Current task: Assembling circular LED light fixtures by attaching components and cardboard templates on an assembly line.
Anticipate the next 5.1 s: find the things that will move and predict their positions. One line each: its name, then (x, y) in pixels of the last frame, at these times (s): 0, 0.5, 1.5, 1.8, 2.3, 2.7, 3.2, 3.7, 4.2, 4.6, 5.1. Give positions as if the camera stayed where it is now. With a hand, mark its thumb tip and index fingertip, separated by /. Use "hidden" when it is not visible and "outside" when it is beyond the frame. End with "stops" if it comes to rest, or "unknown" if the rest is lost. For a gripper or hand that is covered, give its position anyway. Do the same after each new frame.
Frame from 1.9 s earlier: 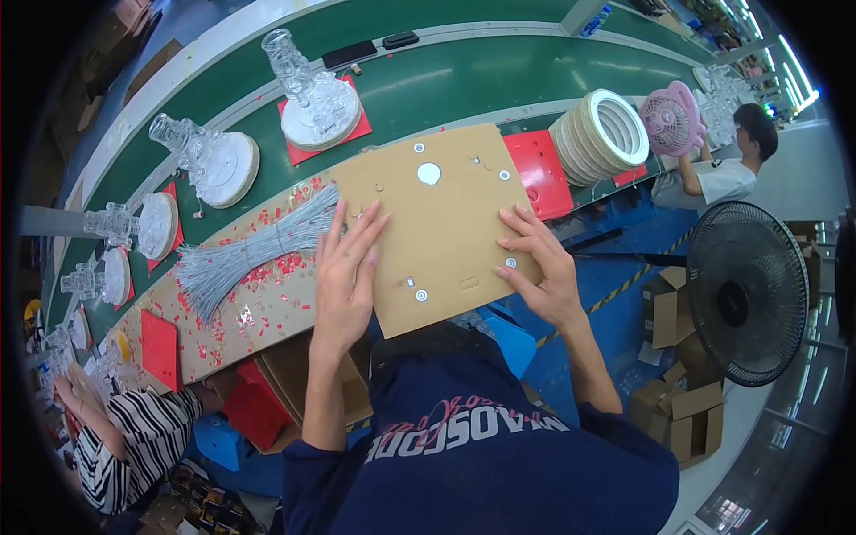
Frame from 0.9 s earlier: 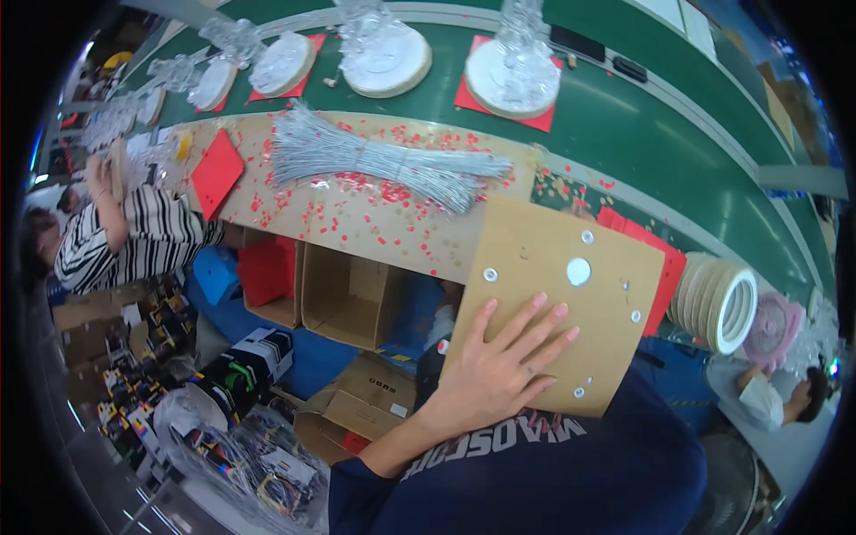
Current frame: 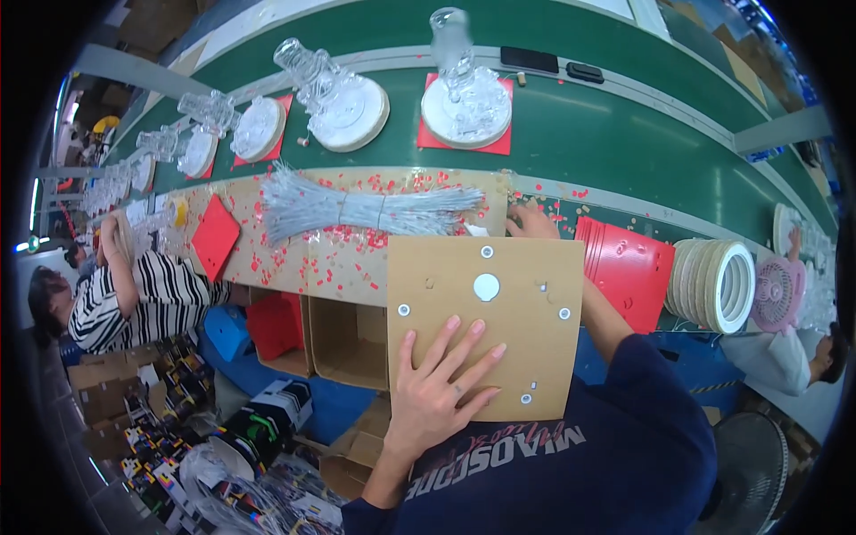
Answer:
brown cardboard template on lamp base: (484, 326) (491, 319) (493, 310) (484, 310) (499, 307) (498, 296) (503, 302) (506, 295) (508, 298) (504, 295) (494, 293)
thin silver twist tie: hidden hidden hidden hidden hidden (727, 205) (652, 331) (650, 332) (653, 341) (655, 352) (645, 354)
left hand: (492, 394)/(504, 352) (495, 379)/(503, 340) (494, 364)/(501, 323) (488, 362)/(492, 320) (505, 364)/(509, 316) (506, 387)/(520, 313) (507, 386)/(542, 341) (507, 389)/(551, 351) (506, 388)/(550, 352) (503, 385)/(548, 348) (503, 390)/(543, 351)
right hand: (504, 235)/(506, 223) (478, 198)/(476, 194) (467, 195)/(472, 188) (452, 180)/(450, 180) (516, 174)/(512, 170) (793, 225)/(794, 216) (599, 347)/(581, 340) (601, 354)/(573, 342) (605, 359)/(582, 344) (594, 365)/(576, 339) (596, 368)/(578, 342)

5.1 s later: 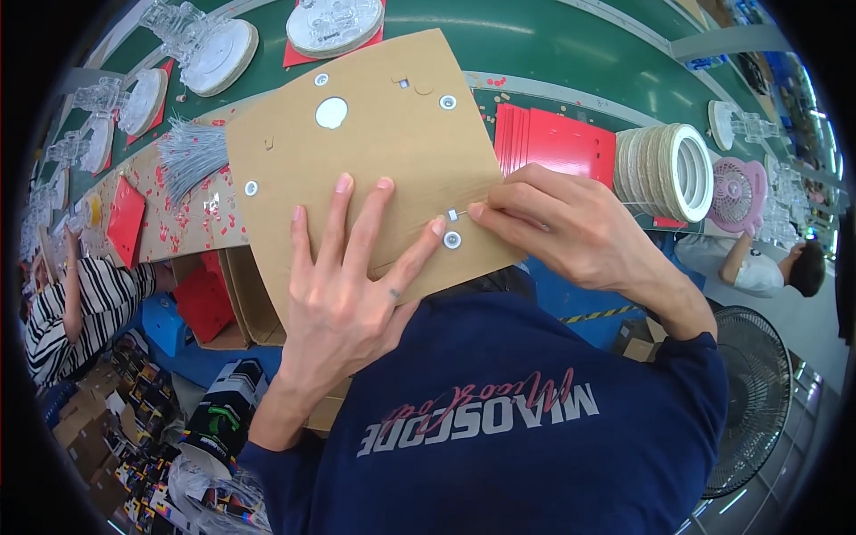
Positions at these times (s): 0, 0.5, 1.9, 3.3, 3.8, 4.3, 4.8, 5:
brown cardboard template on lamp base: (364, 166) (369, 162) (375, 166) (364, 186) (384, 206) (399, 197) (414, 183) (413, 177)
thin silver twist tie: (588, 210) (584, 207) (541, 203) (457, 247) (492, 262) (534, 252) (543, 253) (543, 246)
left hand: (408, 296)/(442, 227) (404, 295)/(441, 231) (413, 224)/(409, 222) (317, 264)/(280, 182) (329, 288)/(291, 194) (344, 287)/(300, 185) (332, 278)/(292, 173) (326, 272)/(291, 167)
right hand: (523, 242)/(485, 204) (530, 242)/(488, 202) (457, 272)/(460, 189) (367, 288)/(327, 275) (412, 320)/(359, 283) (417, 313)/(390, 276) (395, 295)/(405, 274) (382, 286)/(389, 268)

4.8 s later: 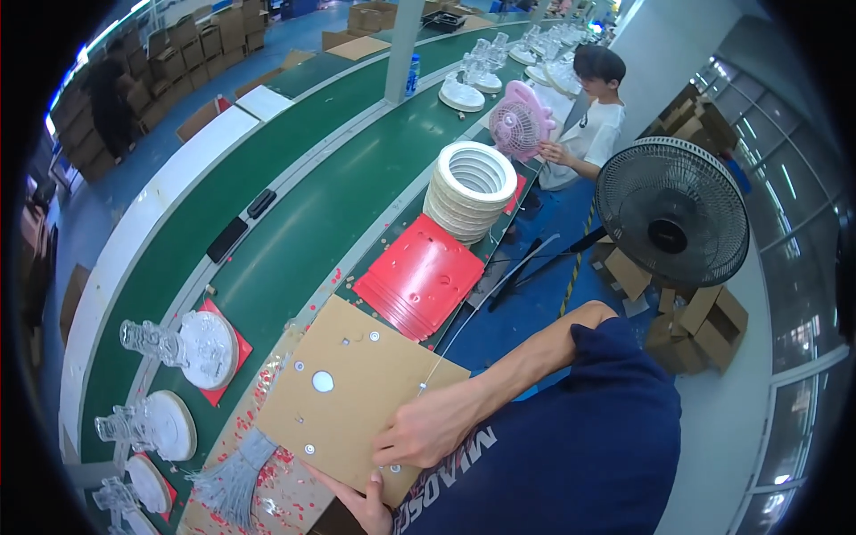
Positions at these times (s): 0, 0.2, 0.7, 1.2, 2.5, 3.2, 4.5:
brown cardboard template on lamp base: (358, 399) (355, 396) (354, 391) (361, 393) (356, 391) (358, 389) (346, 373)
thin silver twist tie: (448, 350) (444, 347) (445, 356) (437, 356) (430, 354) stops
left hand: (379, 478)/(303, 454) (374, 479)/(300, 452) (370, 476)/(298, 448) (381, 459)/(307, 431) (378, 454)/(305, 426) (383, 462)/(307, 427) (335, 448)/(326, 445)
right hand: (415, 452)/(407, 439) (404, 455)/(397, 445) (396, 460)/(390, 449) (421, 438)/(395, 437) (422, 425)/(384, 433) (418, 430)/(390, 434) (396, 446)/(361, 428)

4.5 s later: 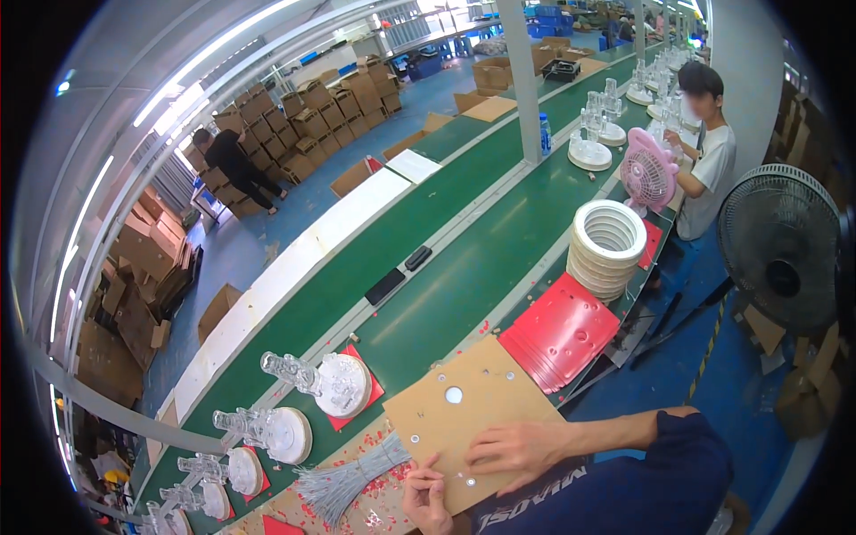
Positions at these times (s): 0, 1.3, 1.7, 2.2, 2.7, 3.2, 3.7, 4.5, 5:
brown cardboard template on lamp base: (472, 423) (478, 422) (470, 421) (472, 431) (475, 435) (478, 435) (490, 440) (499, 444) (497, 443)
thin silver twist tie: (551, 412) (531, 408) (525, 416) (535, 417) (539, 429) (548, 405) (572, 411) (581, 422) (580, 423)
left hand: (443, 484)/(436, 479) (424, 476)/(429, 472) (431, 487)/(437, 482) (437, 461)/(434, 459) (439, 465)/(401, 446) (523, 448)/(512, 405) (539, 454)/(515, 406) (542, 455)/(511, 404) (538, 450)/(508, 403)
right hand: (499, 492)/(472, 471) (470, 492)/(459, 473) (485, 493)/(473, 479) (496, 486)/(479, 478) (602, 385)/(593, 373) (592, 288)/(574, 263) (536, 378)/(516, 379) (549, 400)/(524, 385) (552, 397)/(529, 389)

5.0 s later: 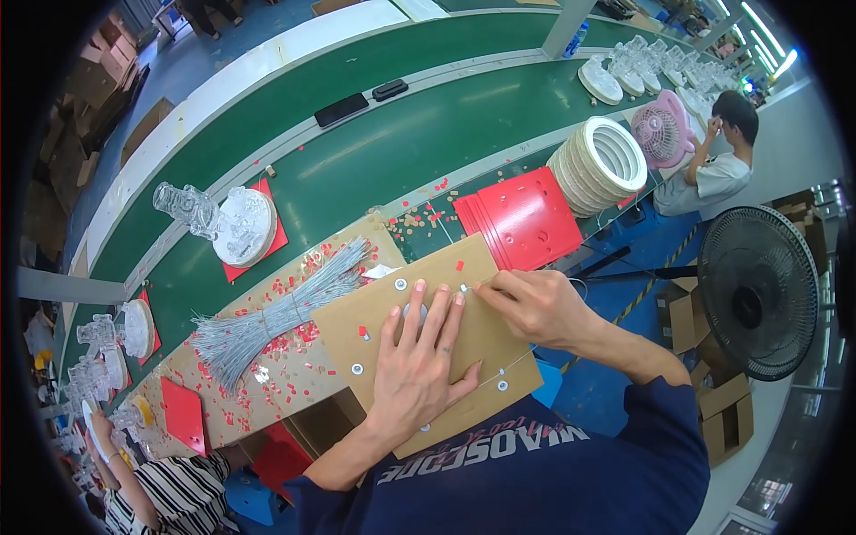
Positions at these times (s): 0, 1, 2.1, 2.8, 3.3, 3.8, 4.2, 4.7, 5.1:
brown cardboard template on lamp base: (428, 342) (436, 339) (452, 335) (455, 327) (458, 327) (460, 323) (466, 315) (457, 316) (455, 308)
thin silver twist tie: (532, 350) (563, 273) (502, 375) (529, 348) (530, 348) (536, 338) (545, 329) (526, 334) (521, 327)
left hand: (474, 365)/(456, 296) (455, 291)/(450, 281) (371, 296)/(334, 252) (392, 312)/(357, 254) (392, 310)/(357, 254) (396, 306)/(359, 250) (403, 306)/(357, 246) (393, 313)/(353, 237) (382, 308)/(345, 237)
right hand: (507, 306)/(485, 286) (500, 312)/(488, 292) (433, 306)/(415, 298) (446, 317)/(414, 297) (446, 320)/(439, 301) (449, 310)/(433, 293) (447, 303)/(424, 291) (423, 302)/(425, 294) (425, 290)/(425, 280)

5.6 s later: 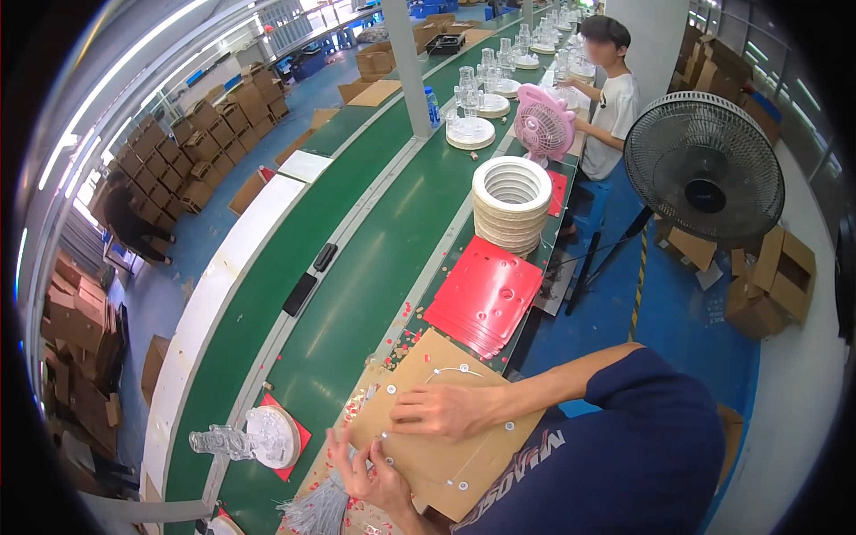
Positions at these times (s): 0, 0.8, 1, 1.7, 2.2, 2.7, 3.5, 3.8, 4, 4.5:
brown cardboard template on lamp base: (441, 425) (441, 421) (440, 426) (435, 421) (429, 421) (403, 404) (449, 451) stops
thin silver twist tie: (488, 380) (480, 382) (492, 427) (486, 409) (483, 413) (430, 420) (493, 451) stops
left hand: (360, 446)/(357, 441) (375, 449)/(377, 453) (366, 442)/(371, 445) (357, 438)/(372, 439) (355, 442)/(367, 438) (367, 447)/(342, 428) (376, 452)/(365, 439) (387, 453)/(380, 456) (387, 454)/(376, 450) (394, 447)/(394, 441)
right hand: (421, 433)/(404, 426) (418, 444)/(401, 426) (419, 425)/(399, 405) (468, 400)/(449, 381) (464, 396)/(443, 370) (355, 416)/(340, 388) (391, 422)/(383, 418) (395, 427)/(390, 424) (400, 432)/(396, 432) (409, 436)/(405, 435)

